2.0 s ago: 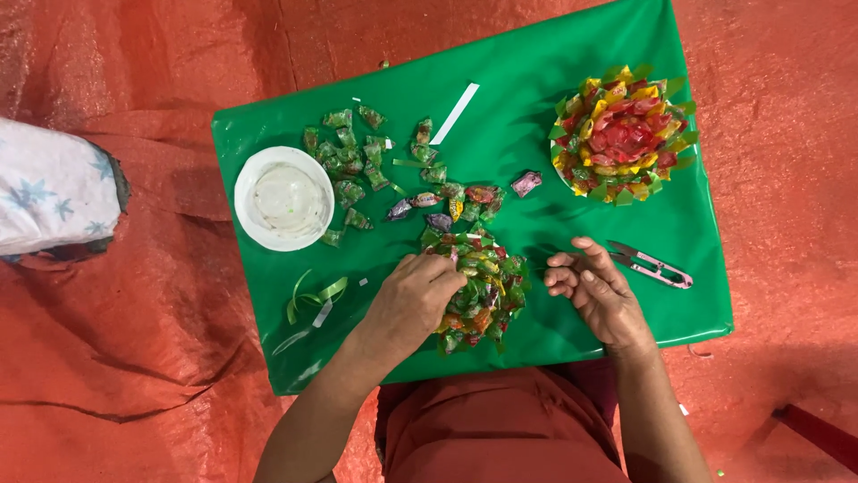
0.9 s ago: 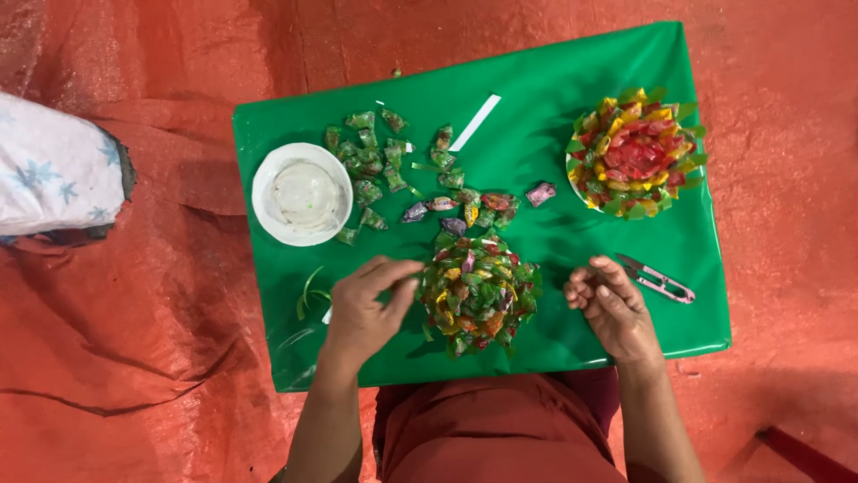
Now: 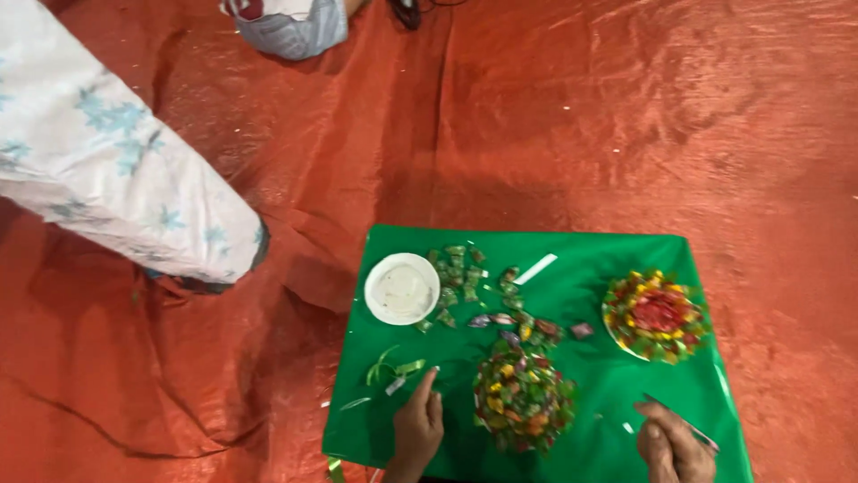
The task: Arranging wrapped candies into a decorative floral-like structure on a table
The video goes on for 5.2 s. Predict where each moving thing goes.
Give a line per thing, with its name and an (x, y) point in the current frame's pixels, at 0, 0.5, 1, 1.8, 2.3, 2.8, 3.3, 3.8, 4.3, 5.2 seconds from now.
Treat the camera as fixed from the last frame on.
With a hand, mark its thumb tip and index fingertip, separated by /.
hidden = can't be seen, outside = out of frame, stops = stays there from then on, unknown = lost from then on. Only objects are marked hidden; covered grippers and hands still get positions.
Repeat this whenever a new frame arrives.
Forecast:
green wrapped candy: (471, 293) (471, 293) (471, 293) (471, 293) (471, 293) (471, 293) (471, 293) (471, 293) (465, 293) (496, 360)
left hand: (437, 396)/(433, 371) (437, 391)/(440, 376) (440, 389)/(443, 379) (508, 383)/(516, 376) (506, 372)/(513, 373) (500, 363)/(506, 358) (499, 366)/(506, 357) (460, 290)/(463, 289) (460, 303)/(462, 297) (492, 368)/(501, 350)
right hand: (656, 424)/(639, 410) (667, 445)/(660, 432) (659, 443)/(654, 426) (525, 369)/(535, 372) (520, 365)/(530, 372) (524, 368)/(536, 374) (539, 377)/(538, 372) (615, 456)/(606, 445) (611, 449)/(603, 438) (616, 447)/(609, 438)

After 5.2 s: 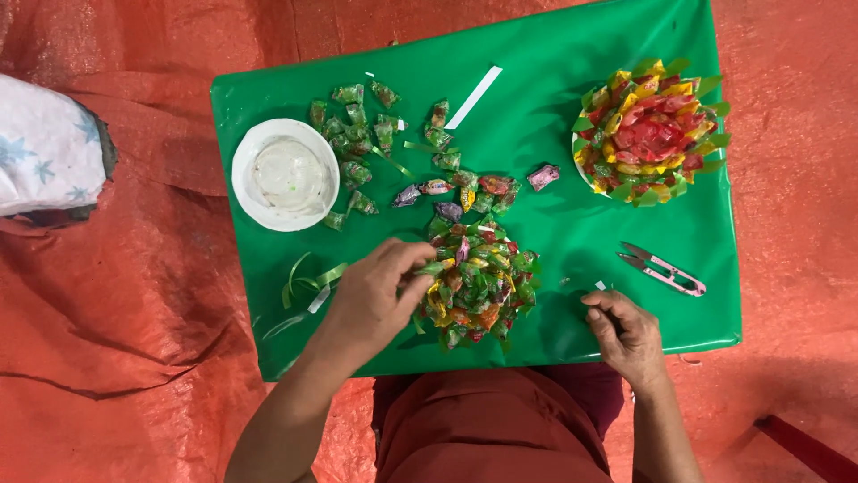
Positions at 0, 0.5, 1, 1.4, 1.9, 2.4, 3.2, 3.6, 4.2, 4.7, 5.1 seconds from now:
green wrapped candy: (432, 267) (458, 266) (460, 268) (449, 275) (459, 278) (458, 279) (453, 280) (459, 280) (461, 277) (463, 276) hidden
left hand: (429, 278)/(437, 252) (446, 267)/(456, 256) (447, 269)/(453, 260) (440, 283)/(440, 274) (448, 273)/(451, 279) (451, 283)/(450, 272) (435, 286)/(445, 253) (452, 287)/(448, 274) (462, 283)/(458, 275) (458, 276)/(458, 274) (457, 330)/(432, 246)
right hand: (593, 310)/(584, 302) (590, 310)/(583, 301) (591, 309)/(583, 302) (592, 311)/(584, 304) (596, 309)/(586, 302) (594, 308)/(584, 300) (599, 306)/(590, 299) (537, 320)/(532, 304) (465, 279)/(479, 281) (469, 278)/(484, 282) (540, 283)/(526, 263)

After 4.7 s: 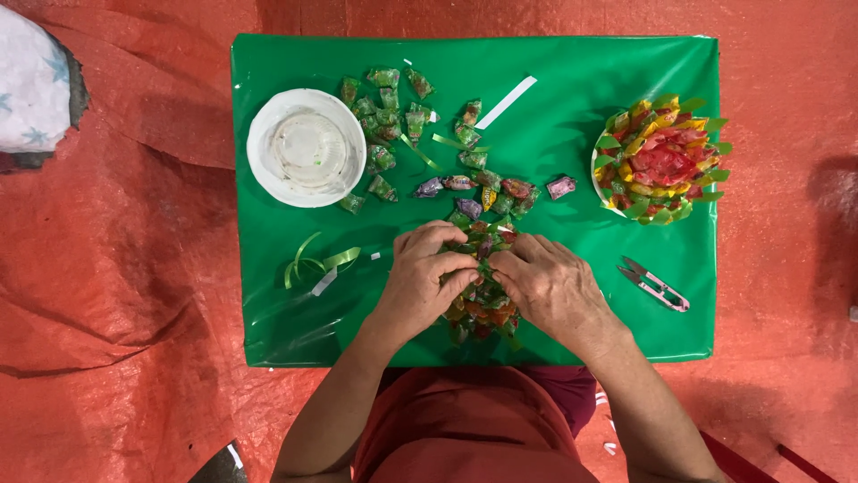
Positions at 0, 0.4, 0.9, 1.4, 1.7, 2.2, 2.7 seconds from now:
left hand: (476, 269)/(475, 267) (476, 320)/(458, 236) (497, 330)/(478, 235) (379, 283)/(377, 238) (379, 277)/(384, 242) (380, 290)/(379, 243) (389, 291)/(384, 247)
right hand: (493, 270)/(506, 276) (559, 282)/(546, 261) (510, 319)/(506, 271) (625, 319)/(629, 281) (578, 335)/(581, 296) (572, 329)/(575, 287) (582, 303)/(585, 257)

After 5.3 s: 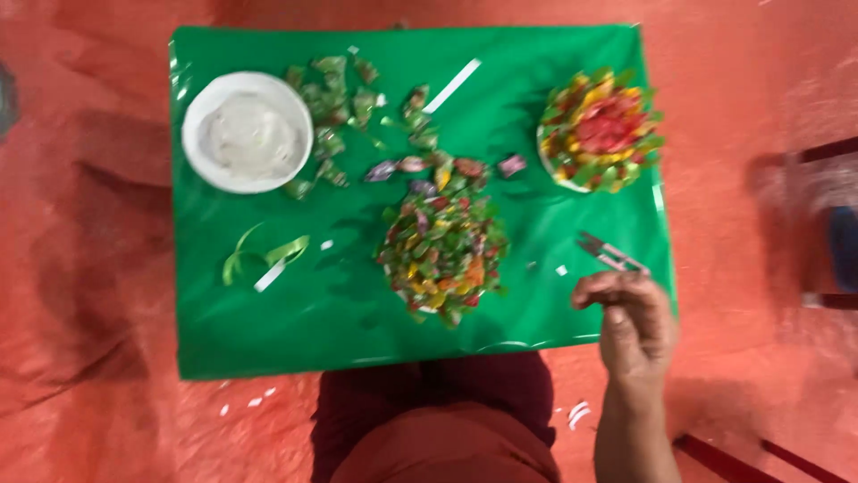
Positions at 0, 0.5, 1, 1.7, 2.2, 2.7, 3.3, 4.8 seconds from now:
green wrapped candy: (332, 173) (332, 173) (332, 173) (329, 166) (314, 174) (440, 248) (458, 207) (445, 205)
right hand: (613, 316)/(625, 285) (574, 322)/(570, 299) (581, 308)/(584, 284) (569, 302)/(559, 296) (565, 305)/(555, 297) (581, 311)/(572, 295) (485, 216)/(484, 207) (451, 208)/(469, 222)

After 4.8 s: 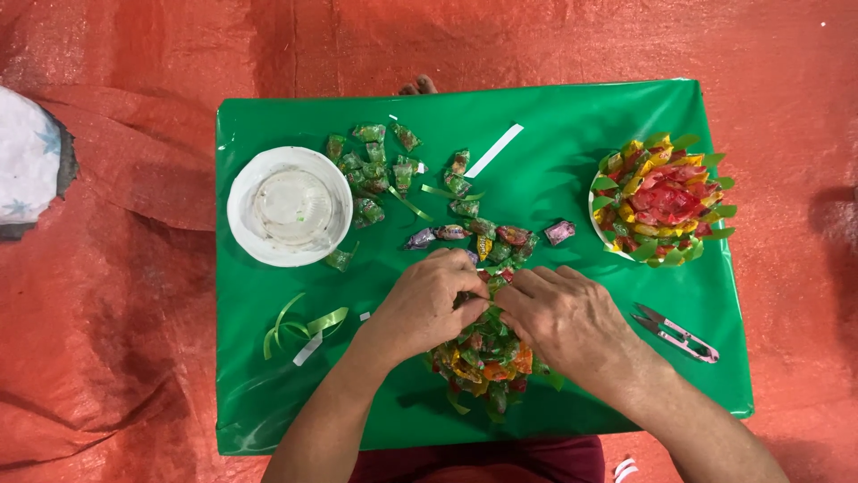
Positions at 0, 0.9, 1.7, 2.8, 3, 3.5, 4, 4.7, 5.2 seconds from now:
green wrapped candy: (491, 301) (488, 308) (487, 315) (486, 325) (487, 330) hidden hidden hidden hidden
left hand: (485, 295)/(483, 299) (476, 313)/(472, 315) (480, 311)/(475, 315) (467, 332)/(474, 317) (465, 340)/(474, 323) (386, 395)/(371, 346) (374, 380)/(378, 328) (397, 415)/(393, 367) (387, 381)/(392, 337)
right hand: (497, 306)/(517, 319) (510, 315)/(524, 324) (502, 314)/(503, 317) (498, 327)/(512, 329) (506, 332)/(510, 328) (607, 393)/(607, 351) (593, 380)/(592, 330) (609, 334)/(601, 280) (611, 361)/(606, 311)

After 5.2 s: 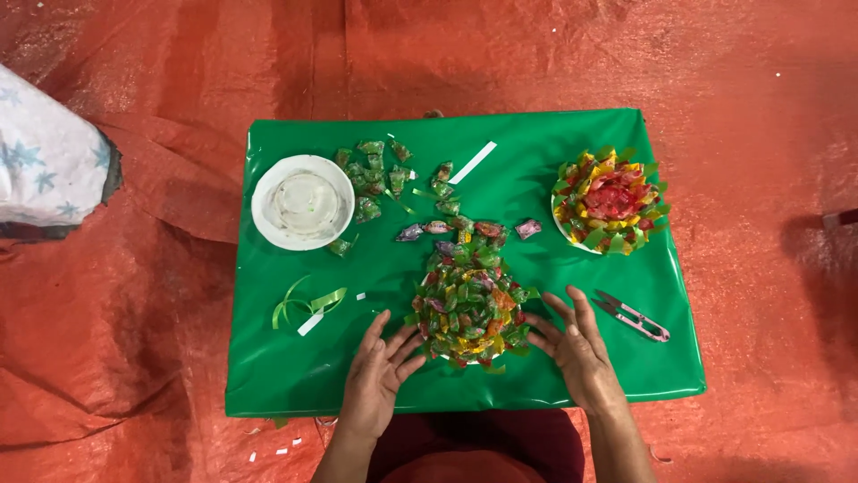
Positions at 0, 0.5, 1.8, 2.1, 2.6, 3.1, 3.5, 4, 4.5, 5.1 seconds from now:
green wrapped candy: hidden hidden hidden (418, 211) (445, 257) (515, 311) (529, 327) (564, 382) (558, 366) (500, 315)
left hand: (379, 344)/(386, 314) (386, 360)/(390, 334) (390, 188)/(397, 164) (411, 223)/(420, 193) (432, 269)/(437, 249) (503, 325)/(524, 310) (473, 273)/(488, 248) (417, 267)/(425, 258) (412, 287)/(415, 283) (428, 294)/(430, 282)
right hand: (570, 325)/(568, 288) (570, 314)/(568, 277) (557, 330)/(546, 315) (557, 332)/(546, 316) (571, 328)/(563, 313) (516, 347)/(512, 315) (546, 335)/(537, 325) (575, 386)/(577, 370) (573, 374)/(568, 355) (512, 332)/(503, 313)

